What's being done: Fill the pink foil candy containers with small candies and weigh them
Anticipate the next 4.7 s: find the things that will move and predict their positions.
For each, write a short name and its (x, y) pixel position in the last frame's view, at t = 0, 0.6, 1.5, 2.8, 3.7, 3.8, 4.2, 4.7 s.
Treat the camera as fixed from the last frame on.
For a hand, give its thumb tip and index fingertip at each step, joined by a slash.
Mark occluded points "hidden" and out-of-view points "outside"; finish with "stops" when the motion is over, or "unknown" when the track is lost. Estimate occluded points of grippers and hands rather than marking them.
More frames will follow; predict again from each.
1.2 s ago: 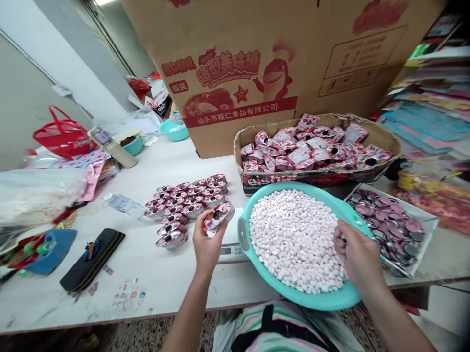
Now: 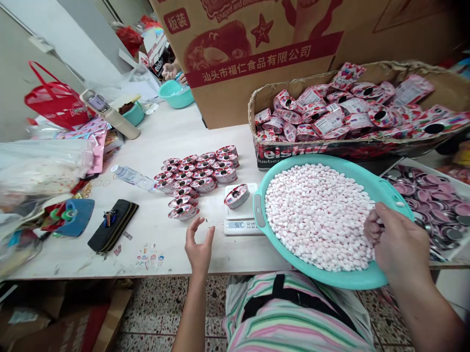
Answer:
pink foil candy container: (236, 196) (236, 192) (282, 179) (237, 199) (237, 198) (237, 198) (233, 194) (287, 168)
left hand: (212, 228)/(200, 218) (239, 199)/(231, 188) (269, 190)/(283, 177) (240, 204)/(232, 194) (230, 210)/(218, 197) (236, 208)/(224, 194) (239, 199)/(230, 189) (277, 174)/(288, 159)
right hand: (373, 205)/(374, 218) (375, 204)/(371, 219) (383, 202)/(375, 219) (372, 207)/(374, 220) (373, 209)/(376, 222) (373, 208)/(376, 221) (376, 205)/(372, 220) (386, 201)/(373, 220)

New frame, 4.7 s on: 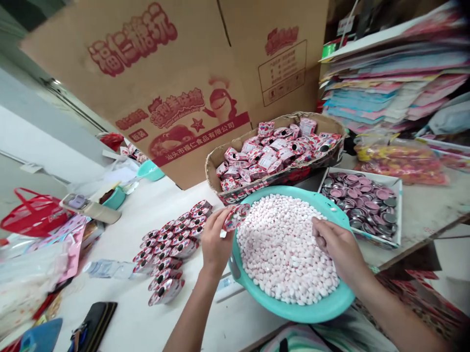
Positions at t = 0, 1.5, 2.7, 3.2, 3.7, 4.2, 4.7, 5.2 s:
pink foil candy container: (236, 217) (229, 225) (215, 254) (215, 254) (215, 254) (214, 254) (222, 233) (229, 225)
left hand: (231, 225)/(232, 210) (228, 231)/(224, 218) (210, 273)/(195, 261) (202, 287)/(190, 277) (207, 280)/(196, 270) (221, 264)/(206, 253) (218, 243)/(215, 232) (227, 233)/(221, 223)
right hand: (314, 220)/(319, 238) (315, 221)/(320, 237) (316, 229)/(326, 240) (316, 230)/(326, 240) (315, 228)/(323, 238) (313, 226)/(322, 238) (313, 223)/(320, 236) (317, 220)/(321, 235)

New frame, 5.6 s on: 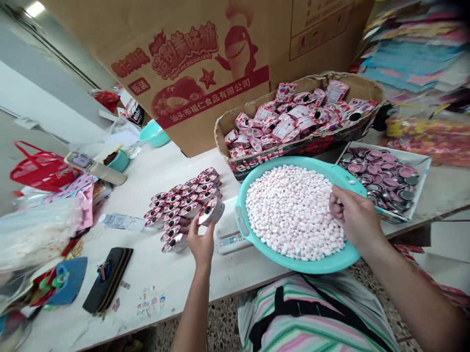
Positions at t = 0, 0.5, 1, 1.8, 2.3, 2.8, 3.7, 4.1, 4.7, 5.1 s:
pink foil candy container: (211, 211) (223, 216) (222, 215) (222, 215) (222, 215) (222, 215) (222, 215) (219, 219) (218, 220) (213, 208)
left hand: (214, 218)/(203, 211) (227, 224)/(212, 214) (216, 232)/(201, 222) (218, 232)/(205, 222) unknown
right hand: (332, 187)/(334, 201) (327, 191)/(332, 202) (326, 191)/(332, 202) (314, 192)/(314, 204) (281, 200)/(279, 204) (243, 197)/(249, 199) (213, 215)/(218, 213) (277, 210)/(276, 206) (312, 211)/(309, 208) (314, 213)/(308, 209)

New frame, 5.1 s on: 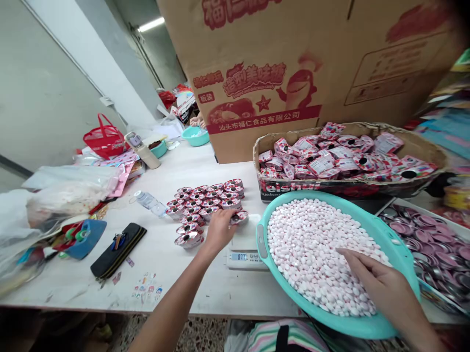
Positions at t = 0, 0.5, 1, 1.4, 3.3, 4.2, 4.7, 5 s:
pink foil candy container: (237, 216) (233, 206) (241, 203) hidden (234, 206) stops
pink foil candy container: hidden hidden hidden hidden (252, 221) (265, 234) (290, 236) (303, 244)
left hand: (236, 223)/(239, 212) (227, 210)/(234, 200) (238, 208)/(239, 199) (244, 203)/(237, 189) (244, 218)/(251, 214) (261, 234)/(257, 222) (293, 238)/(278, 224) (316, 255)/(300, 230)
right hand: (347, 259)/(338, 252) (347, 254)/(336, 249) (352, 243)/(343, 252) (348, 255)/(338, 249) (319, 236)/(316, 231) (298, 241)/(303, 244) unknown

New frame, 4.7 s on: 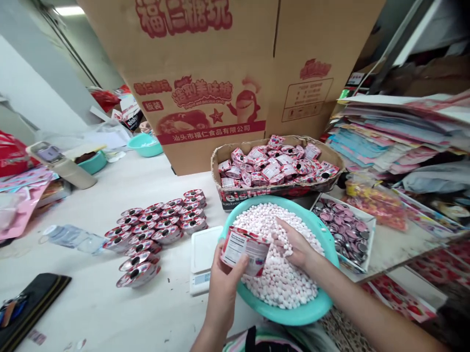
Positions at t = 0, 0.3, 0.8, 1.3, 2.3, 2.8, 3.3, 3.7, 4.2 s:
pink foil candy container: (245, 251) (259, 255) (276, 255) (270, 253) (269, 254) (270, 254) (268, 259) (256, 258) (261, 258)
left hand: (247, 254)/(236, 241) (269, 264)/(255, 242) (273, 268)/(275, 242) (274, 267)/(274, 242) (274, 266)/(270, 241) (275, 264)/(271, 241) (272, 266)/(265, 246) (264, 263)/(254, 245) (269, 267)/(261, 247)

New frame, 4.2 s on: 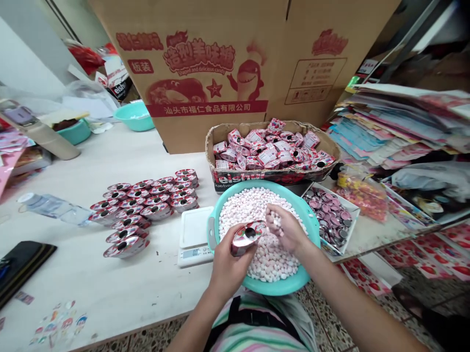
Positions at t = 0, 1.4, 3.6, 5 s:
pink foil candy container: (248, 238) (258, 238) (194, 224) (194, 224)
left hand: (254, 245)/(248, 227) (259, 249)/(260, 228) (163, 269)/(163, 263) (164, 283)/(165, 275)
right hand: (268, 207)/(269, 215) (264, 196)/(269, 211) (286, 222)/(288, 234) (180, 222)/(186, 228)

